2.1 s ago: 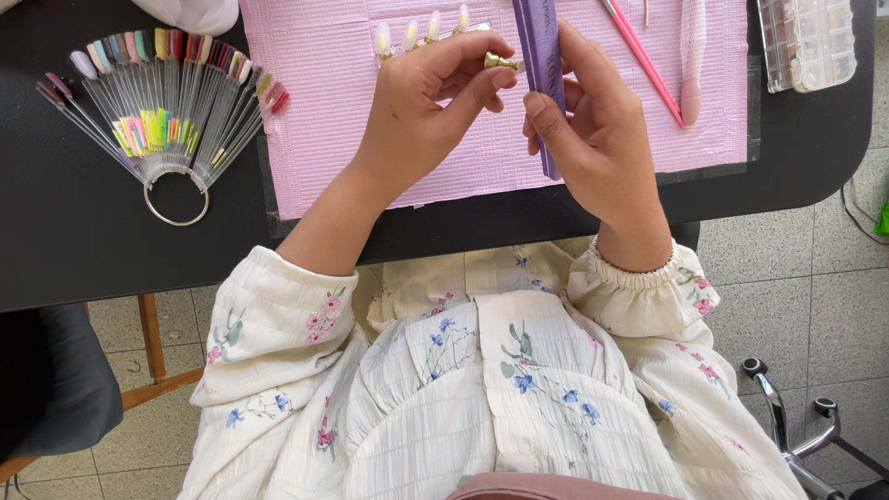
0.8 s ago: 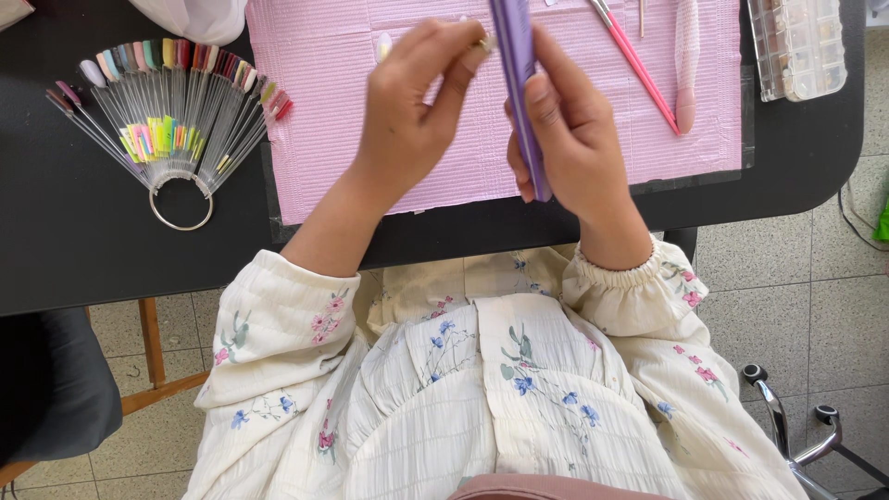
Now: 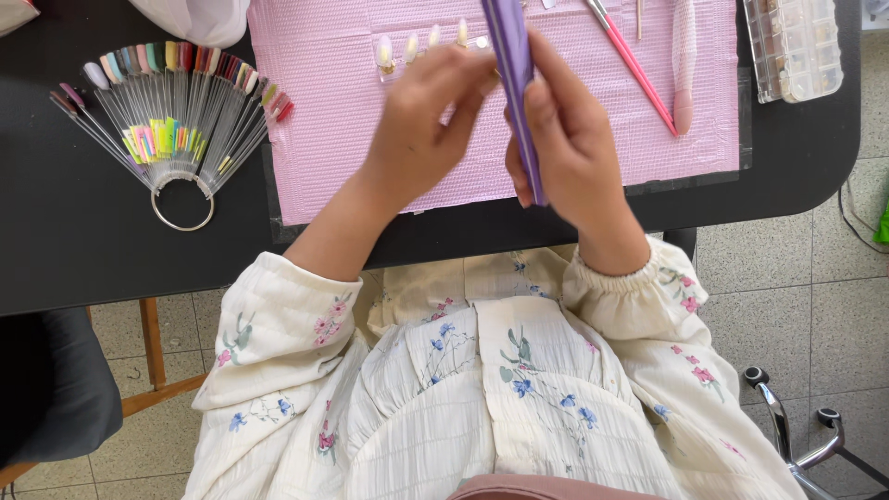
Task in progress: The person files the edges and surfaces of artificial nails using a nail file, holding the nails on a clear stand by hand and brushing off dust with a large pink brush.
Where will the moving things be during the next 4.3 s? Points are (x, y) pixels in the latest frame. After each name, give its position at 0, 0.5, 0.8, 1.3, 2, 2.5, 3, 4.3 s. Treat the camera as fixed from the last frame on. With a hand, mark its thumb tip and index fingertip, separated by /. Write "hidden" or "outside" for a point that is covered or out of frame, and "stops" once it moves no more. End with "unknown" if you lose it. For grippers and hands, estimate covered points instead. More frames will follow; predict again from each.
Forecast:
purple nail file: (515, 86) (520, 95) (545, 88) (525, 18) (519, 74) (553, 67) (558, 44) (529, 25)
artificial nail on gold holder: (496, 71) (455, 30) (468, 46) (506, 84) (501, 70) (525, 109) (514, 91) (516, 90)
left hand: (484, 72)/(498, 59) (446, 40)/(460, 33) (464, 61)/(478, 47) (493, 86)/(503, 70) (482, 70)/(491, 57) (505, 110)/(514, 94) (508, 103)/(515, 93) (502, 90)/(509, 81)
right hand: (532, 97)/(516, 33) (532, 119)/(523, 81) (547, 84)/(523, 62) (522, 26)/outside (529, 52)/outside (560, 53)/outside (583, 7)/outside (535, 45)/outside

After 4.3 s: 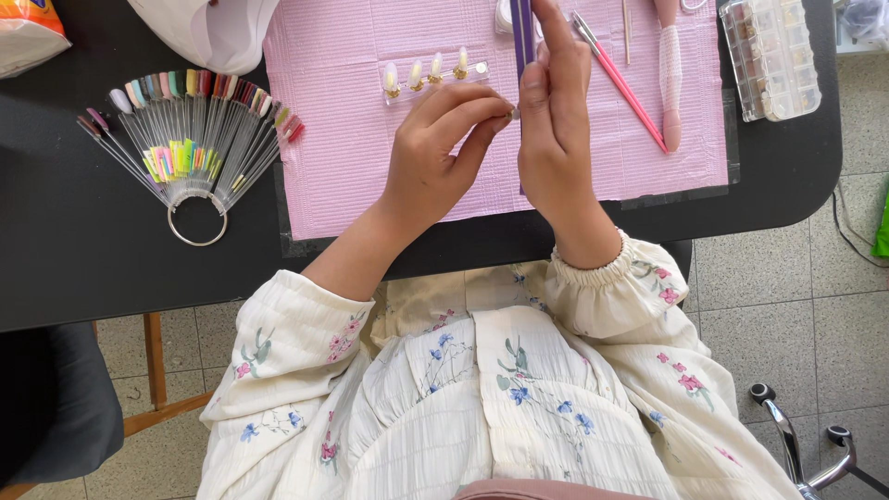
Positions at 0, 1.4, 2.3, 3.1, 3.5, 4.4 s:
purple nail file: (524, 56) (507, 90) (535, 53) (539, 77) (533, 78) (517, 65)
artificial nail on gold holder: (513, 114) (509, 128) (507, 139) (493, 154) (494, 106) (501, 122)
left hand: (500, 114)/(506, 106) (505, 134)/(516, 138) (498, 137)/(510, 146) (485, 153)/(503, 176) (485, 117)/(513, 107) (512, 144)/(503, 96)
right hand: (530, 73)/(537, 8) (566, 134)/(549, 71) (558, 107)/(553, 50) (565, 139)/(570, 71) (546, 141)/(559, 68) (531, 106)/(541, 41)

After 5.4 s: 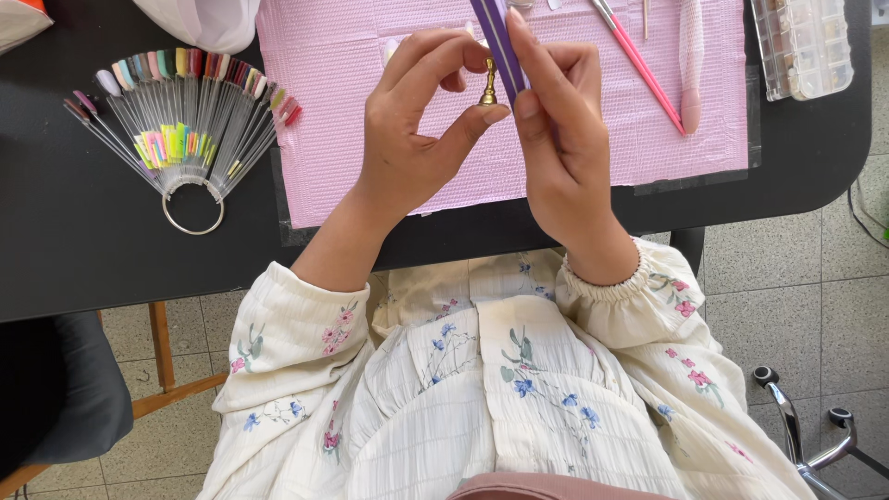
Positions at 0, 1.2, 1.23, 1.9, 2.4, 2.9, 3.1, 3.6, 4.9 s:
purple nail file: (500, 44) (448, 24) (442, 28) (465, 37) (528, 68) (524, 122) (522, 152) (516, 134) (545, 118)
artificial nail on gold holder: (489, 83) hidden hidden (463, 76) (485, 116) (495, 140) (487, 113) (491, 87) hidden
large pink dusting brush: (690, 53) (690, 53) (690, 53) (690, 53) (690, 53) (690, 53) (690, 53) (690, 53) (575, 104)
left hand: (505, 103)/(487, 52) (488, 103)/(502, 70) (478, 95)/(492, 62) (453, 88)/(479, 46) (472, 140)/(496, 89) (505, 160)/(516, 111) (485, 145)/(503, 105) (490, 105)/(491, 61) (484, 111)/(486, 106)
right hand: (521, 92)/(521, 25) (510, 77)/(487, 22) (513, 87)/(488, 34) (520, 99)/(494, 35) (558, 101)/(541, 50) (511, 113)/outside (518, 125)/(540, 16) (520, 151)/(514, 119) (687, 90)/(646, 75)

